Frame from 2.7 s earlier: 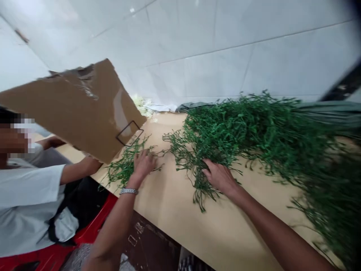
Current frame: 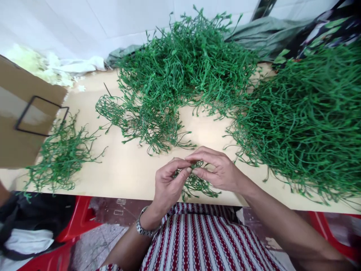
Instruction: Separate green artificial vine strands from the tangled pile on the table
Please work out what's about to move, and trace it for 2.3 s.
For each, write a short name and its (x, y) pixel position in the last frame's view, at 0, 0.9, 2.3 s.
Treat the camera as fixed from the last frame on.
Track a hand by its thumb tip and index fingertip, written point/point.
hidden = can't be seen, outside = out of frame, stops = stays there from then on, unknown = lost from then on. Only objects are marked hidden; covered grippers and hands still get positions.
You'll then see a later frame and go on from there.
green artificial vine sprig: (195, 181) (196, 185) (197, 189)
left hand: (192, 170)/(193, 168) (193, 172)/(192, 174) (188, 179)/(192, 180)
right hand: (193, 170)/(184, 161) (196, 173)/(194, 172) (194, 180)/(193, 184)

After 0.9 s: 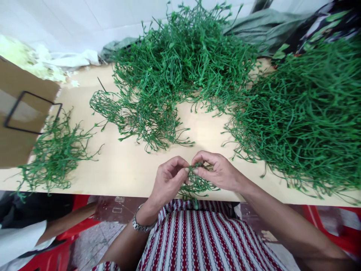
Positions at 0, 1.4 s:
left hand: (191, 168)/(190, 170) (186, 176)/(190, 177)
right hand: (194, 170)/(192, 169) (192, 177)/(192, 181)

